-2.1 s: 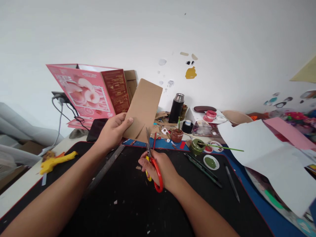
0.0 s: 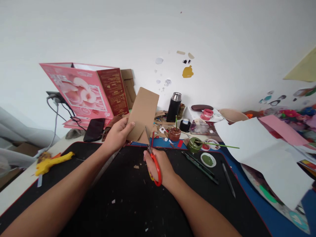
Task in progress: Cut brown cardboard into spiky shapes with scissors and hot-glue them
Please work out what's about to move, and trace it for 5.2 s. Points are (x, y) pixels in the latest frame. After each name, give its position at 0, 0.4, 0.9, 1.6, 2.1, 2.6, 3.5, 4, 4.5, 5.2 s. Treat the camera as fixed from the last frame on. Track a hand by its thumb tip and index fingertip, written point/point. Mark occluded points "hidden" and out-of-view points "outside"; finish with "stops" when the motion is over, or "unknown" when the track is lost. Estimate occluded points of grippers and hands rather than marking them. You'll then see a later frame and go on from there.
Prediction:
brown cardboard sheet: (143, 114) (144, 114) (144, 115) (146, 117) (146, 119) (146, 119) (146, 118) (146, 118) (145, 117) (125, 103)
red and yellow scissors: (152, 156) (151, 159) (150, 159) (151, 158) (151, 158) (151, 157) (150, 157) (150, 157) (149, 159) (146, 159)
left hand: (139, 122)/(137, 125) (140, 122)/(140, 121) (140, 123)/(140, 122) (142, 125)/(142, 124) (142, 127)/(142, 125) (142, 126)/(142, 125) (141, 126)/(141, 126) (142, 126)/(141, 125) (142, 125)/(141, 125) (123, 112)/(121, 115)
right hand: (144, 151)/(146, 162) (138, 155)/(142, 162) (131, 163)/(139, 161) (139, 154)/(144, 162) (140, 153)/(145, 163) (142, 153)/(145, 163) (143, 153)/(145, 163) (139, 156)/(140, 160) (135, 154)/(139, 159) (133, 160)/(136, 162)

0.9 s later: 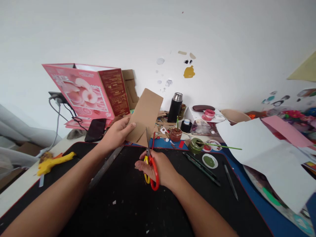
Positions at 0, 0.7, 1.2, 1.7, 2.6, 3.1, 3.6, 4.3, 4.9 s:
brown cardboard sheet: (146, 116) (147, 118) (147, 119) (147, 119) (147, 119) (147, 118) (146, 117) (126, 104) (145, 117)
red and yellow scissors: (151, 160) (152, 159) (152, 159) (152, 158) (151, 158) (151, 158) (151, 160) (147, 160) (162, 148)
left hand: (141, 123)/(141, 122) (143, 125)/(143, 125) (144, 127)/(143, 126) (143, 127)/(143, 125) (142, 126)/(142, 126) (143, 126)/(143, 125) (143, 125)/(142, 125) (124, 112)/(123, 115) (139, 122)/(138, 124)
right hand: (132, 164)/(140, 161) (140, 154)/(145, 163) (141, 154)/(146, 164) (143, 154)/(146, 164) (144, 154)/(146, 164) (140, 157)/(141, 160) (136, 155)/(140, 160) (134, 161)/(137, 162) (154, 139)/(150, 145)

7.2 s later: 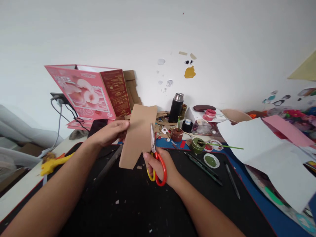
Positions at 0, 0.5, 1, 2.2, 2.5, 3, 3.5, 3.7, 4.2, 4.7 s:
brown cardboard sheet: (139, 135) (119, 110) (116, 108) (121, 110) (122, 110) (124, 113) (125, 113) (123, 112) (121, 110) (123, 112)
red and yellow scissors: (155, 155) (152, 158) (146, 164) (147, 164) (148, 162) (147, 162) (148, 162) (148, 162) (148, 161) (156, 155)
left hand: (133, 122)/(131, 131) (116, 109)/(114, 110) (114, 106)/(112, 110) unknown
right hand: (141, 154)/(147, 160) (139, 156)/(143, 160) (133, 169)/(132, 161) (134, 163)/(135, 163) (135, 163)/(136, 162) (135, 164)/(136, 162) (135, 163)/(136, 162) (135, 163)/(137, 162) (136, 161)/(137, 161) (145, 149)/(143, 153)

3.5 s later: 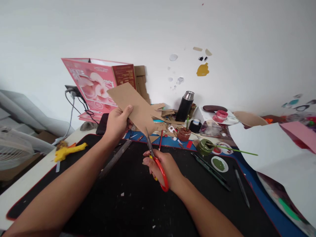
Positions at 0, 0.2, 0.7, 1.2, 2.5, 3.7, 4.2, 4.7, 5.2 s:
brown cardboard sheet: (134, 108) (132, 107) (131, 105) (132, 107) (129, 96) (174, 125) (176, 124) (174, 124) (172, 126)
red and yellow scissors: (154, 159) (154, 159) (154, 158) (162, 152) (166, 148) (187, 141) (185, 143) stops
left hand: (133, 105)/(130, 114) (133, 104)/(130, 113) (131, 104)/(129, 113) (130, 103)/(127, 111) (150, 118)/(145, 126) (151, 147)/(148, 151) (154, 143)/(148, 148) (152, 140)/(146, 145) (151, 136)/(145, 142)
right hand: (141, 159)/(142, 157) (142, 158)/(143, 157) (142, 157)/(142, 157) (153, 146)/(150, 150) (158, 141)/(156, 146) (178, 132)/(175, 131) (176, 135)/(174, 136) (174, 136)/(173, 136) (174, 135)/(172, 135)

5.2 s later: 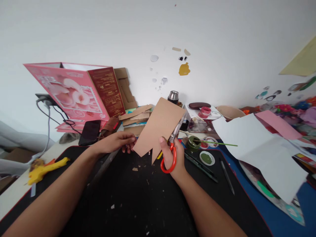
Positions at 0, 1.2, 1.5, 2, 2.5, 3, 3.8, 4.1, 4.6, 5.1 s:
brown cardboard sheet: (159, 128) (154, 131) (151, 134) (131, 121) (107, 107) (106, 107) (115, 109) stops
red and yellow scissors: (171, 144) (167, 146) (165, 148) (158, 149) (147, 158) (143, 165) (145, 163) stops
left hand: (139, 141)/(134, 147) (133, 137)/(126, 142) (134, 133)/(135, 136) (129, 124)/(123, 132) (112, 111)/(109, 114) (113, 111)/(110, 114) (125, 116)/(121, 119) (125, 116)/(121, 120) (126, 117)/(121, 119) (127, 118)/(121, 120)
right hand: (161, 138)/(159, 137) (156, 140)/(155, 141) (153, 142)/(153, 146) (147, 144)/(149, 148) (137, 160)/(134, 156) (134, 178)/(128, 158) (131, 164)/(132, 161) stops

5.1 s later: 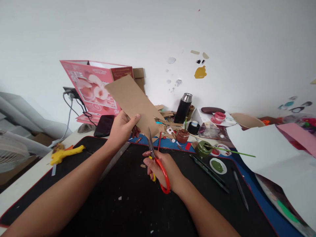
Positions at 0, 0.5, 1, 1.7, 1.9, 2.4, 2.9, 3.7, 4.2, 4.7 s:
right hand: (141, 158)/(141, 157) (141, 159)/(141, 157) (141, 160)/(141, 157) (142, 158)/(144, 161) (143, 157)/(145, 162) (144, 156)/(147, 163) (145, 154)/(149, 164) (145, 155)/(149, 164) (146, 155)/(148, 164) (137, 166)/(145, 160)

